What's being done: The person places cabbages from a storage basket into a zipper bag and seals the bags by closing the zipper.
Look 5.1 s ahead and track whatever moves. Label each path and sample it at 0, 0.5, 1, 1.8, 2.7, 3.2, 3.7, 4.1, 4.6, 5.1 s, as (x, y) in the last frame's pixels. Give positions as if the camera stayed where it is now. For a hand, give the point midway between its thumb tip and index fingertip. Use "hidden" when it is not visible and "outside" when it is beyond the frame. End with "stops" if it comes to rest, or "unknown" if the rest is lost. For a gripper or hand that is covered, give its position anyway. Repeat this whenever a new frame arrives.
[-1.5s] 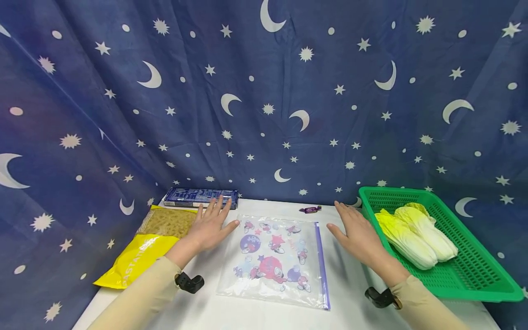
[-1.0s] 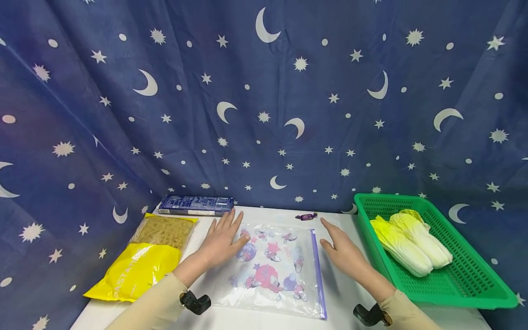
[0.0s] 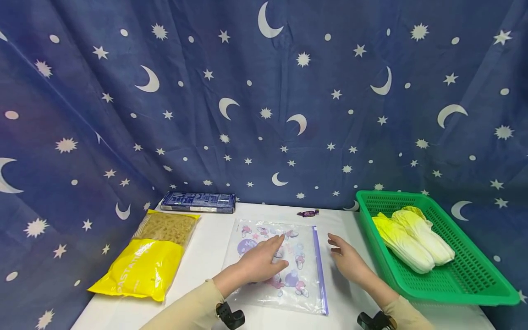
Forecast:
clear printed zipper bag with purple zip: (273, 264) (273, 264) (273, 264) (270, 261) (270, 260) (271, 260) (271, 253) (272, 248) (266, 248) (266, 251)
left hand: (284, 249) (306, 255) (319, 256) (303, 250) (302, 251) (297, 249) (286, 241) (270, 230) (267, 230) (261, 232)
right hand: (329, 244) (332, 248) (337, 251) (331, 249) (315, 251) (315, 248) (315, 243) (312, 239) (302, 233) (303, 236)

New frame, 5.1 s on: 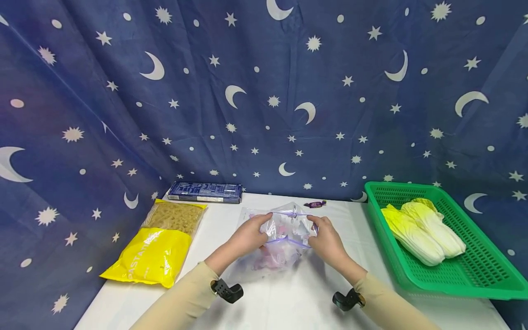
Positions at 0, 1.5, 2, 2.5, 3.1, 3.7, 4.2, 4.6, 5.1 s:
left hand: (267, 224) (272, 223) (274, 226) (276, 227) (277, 226) (277, 228) (279, 228) stops
right hand: (311, 228) (308, 226) (309, 229) (321, 223) (384, 195) (414, 205) (419, 224) (420, 231) (416, 235)

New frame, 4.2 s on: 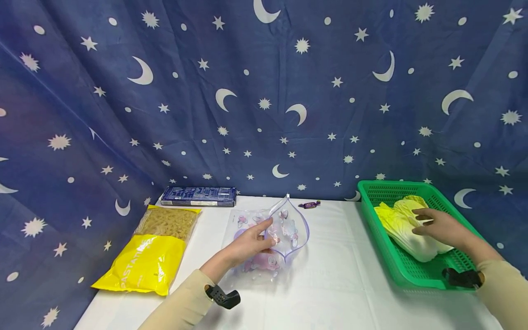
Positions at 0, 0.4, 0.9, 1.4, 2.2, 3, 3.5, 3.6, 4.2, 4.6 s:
napa cabbage: (406, 232) (406, 232) (405, 233) (404, 235) (401, 237) (402, 234) (409, 223) (410, 221) (398, 194) (367, 195)
right hand: (411, 221) (413, 228) (409, 232) unknown

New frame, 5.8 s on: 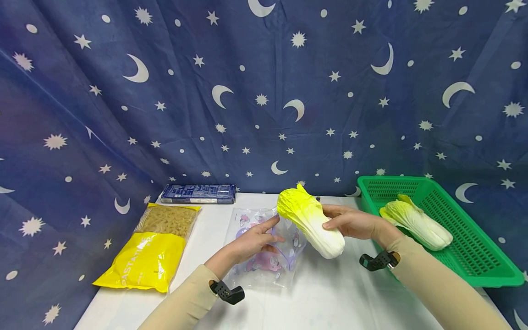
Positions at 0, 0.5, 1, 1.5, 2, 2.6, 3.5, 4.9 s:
napa cabbage: (311, 221) (315, 232) (318, 242) (317, 242) (317, 240) (312, 237) (312, 227) (299, 227)
left hand: (278, 227) (277, 227) (277, 225) (278, 223) (281, 225) (288, 227) stops
right hand: (315, 217) (318, 225) (315, 236) (313, 242) (313, 236) (308, 228) (313, 219) (306, 226)

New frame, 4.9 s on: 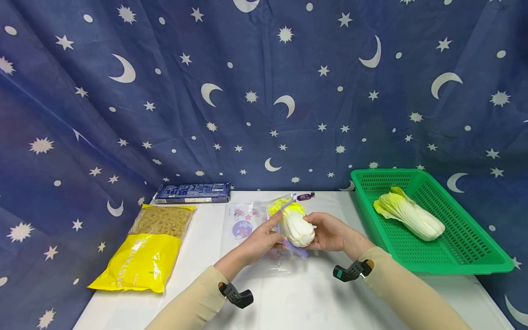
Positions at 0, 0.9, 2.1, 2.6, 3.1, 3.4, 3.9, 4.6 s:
left hand: (283, 225) (283, 227) (280, 226) (276, 220) (278, 219) (276, 219) (274, 219) (267, 216)

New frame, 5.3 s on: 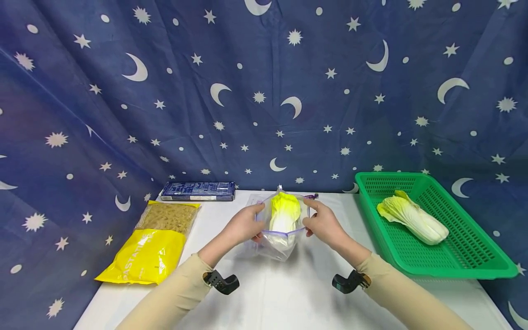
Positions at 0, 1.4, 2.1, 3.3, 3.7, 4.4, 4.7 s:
clear printed zipper bag with purple zip: (275, 227) (275, 212) (278, 202) (282, 205) stops
napa cabbage: (284, 217) (280, 197) (281, 191) (283, 192) (283, 194) stops
left hand: (262, 214) (258, 182) (259, 173) (263, 166) stops
right hand: (304, 210) (300, 182) (299, 172) (302, 163) stops

